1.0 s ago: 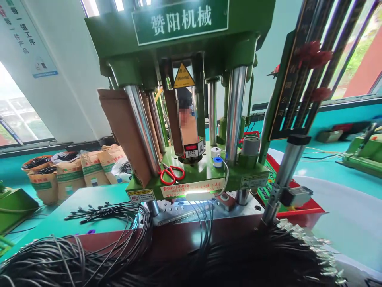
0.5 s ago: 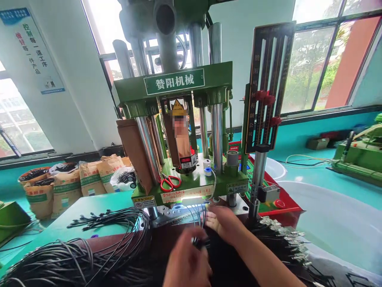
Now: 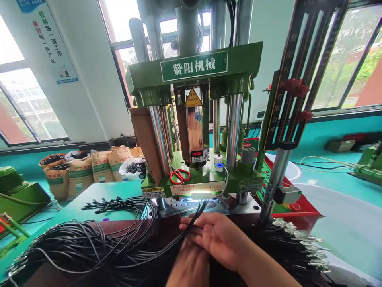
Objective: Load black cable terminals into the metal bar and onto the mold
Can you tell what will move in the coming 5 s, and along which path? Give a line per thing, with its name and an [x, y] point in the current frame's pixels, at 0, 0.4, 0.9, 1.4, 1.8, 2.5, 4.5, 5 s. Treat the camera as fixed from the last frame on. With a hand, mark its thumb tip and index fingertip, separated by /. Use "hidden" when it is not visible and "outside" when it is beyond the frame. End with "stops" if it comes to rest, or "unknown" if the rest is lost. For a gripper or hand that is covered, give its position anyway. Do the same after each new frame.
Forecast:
long metal terminal bar: [182, 210] [182, 210] [182, 210] [182, 210] [182, 210] [182, 210] [182, 210] [195, 212]
bunch of black cables with molded ends: [192, 222] [185, 212] [204, 220] stops
left hand: [207, 266]/[214, 248] outside/[186, 229] [172, 260]/[176, 250] [172, 278]/[176, 254] [172, 259]/[173, 256] [173, 257]/[180, 251] unknown
right hand: [197, 223]/[197, 221] outside/[196, 226] [198, 278]/[188, 238] [199, 253]/[199, 250] [199, 262]/[202, 256] [200, 264]/[195, 246] unknown

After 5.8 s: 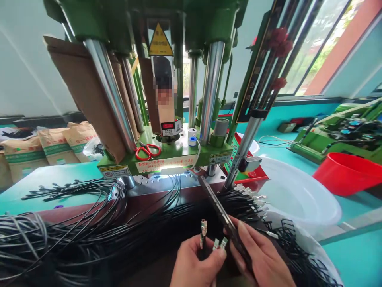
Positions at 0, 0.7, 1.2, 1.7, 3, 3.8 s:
long metal terminal bar: [223, 217] [215, 221] [215, 222] [222, 226] [229, 226] [224, 227]
bunch of black cables with metal terminals: [210, 242] [214, 244] [213, 243] [214, 238] [210, 233] [215, 237]
left hand: [228, 247]/[216, 253] [232, 253]/[221, 259] [234, 248]/[220, 256] [228, 243]/[218, 245] [222, 238]/[215, 239] [227, 238]/[221, 244]
right hand: [238, 227]/[226, 219] [229, 228]/[216, 220] [227, 230]/[215, 219] [235, 231]/[221, 225] [245, 234]/[236, 226] [240, 233]/[228, 225]

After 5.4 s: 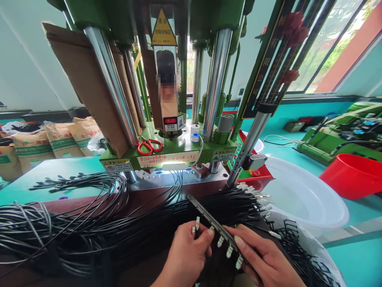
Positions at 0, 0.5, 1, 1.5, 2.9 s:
long metal terminal bar: [217, 227] [225, 225] hidden hidden [214, 238]
bunch of black cables with metal terminals: [212, 241] [214, 243] [215, 249] [214, 254] [211, 258]
left hand: [216, 226]/[211, 241] [200, 221]/[198, 223] [210, 227]/[205, 239] [209, 230]/[205, 239] [199, 233]/[195, 247]
right hand: [235, 238]/[220, 230] [244, 235]/[233, 227] unknown

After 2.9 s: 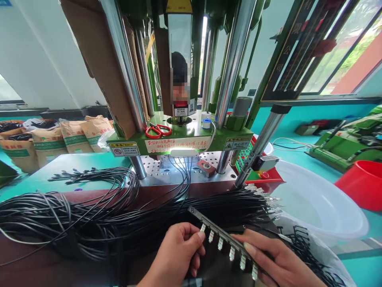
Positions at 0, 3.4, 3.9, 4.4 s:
long metal terminal bar: hidden hidden [180, 156] [177, 179]
bunch of black cables with molded ends: [182, 183] [178, 172] [130, 173] [82, 175]
left hand: [208, 229]/[203, 242] [184, 175]/[188, 173] unknown

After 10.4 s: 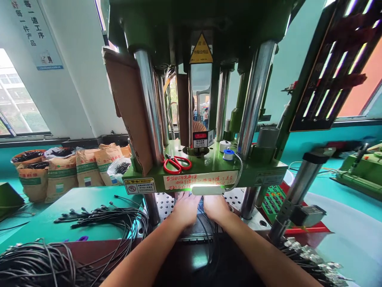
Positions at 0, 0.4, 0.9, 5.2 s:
bunch of black cables with metal terminals: [207, 225] [207, 222] [209, 227] [206, 236]
right hand: [200, 195]/[202, 193] [210, 198]/[210, 198] unknown

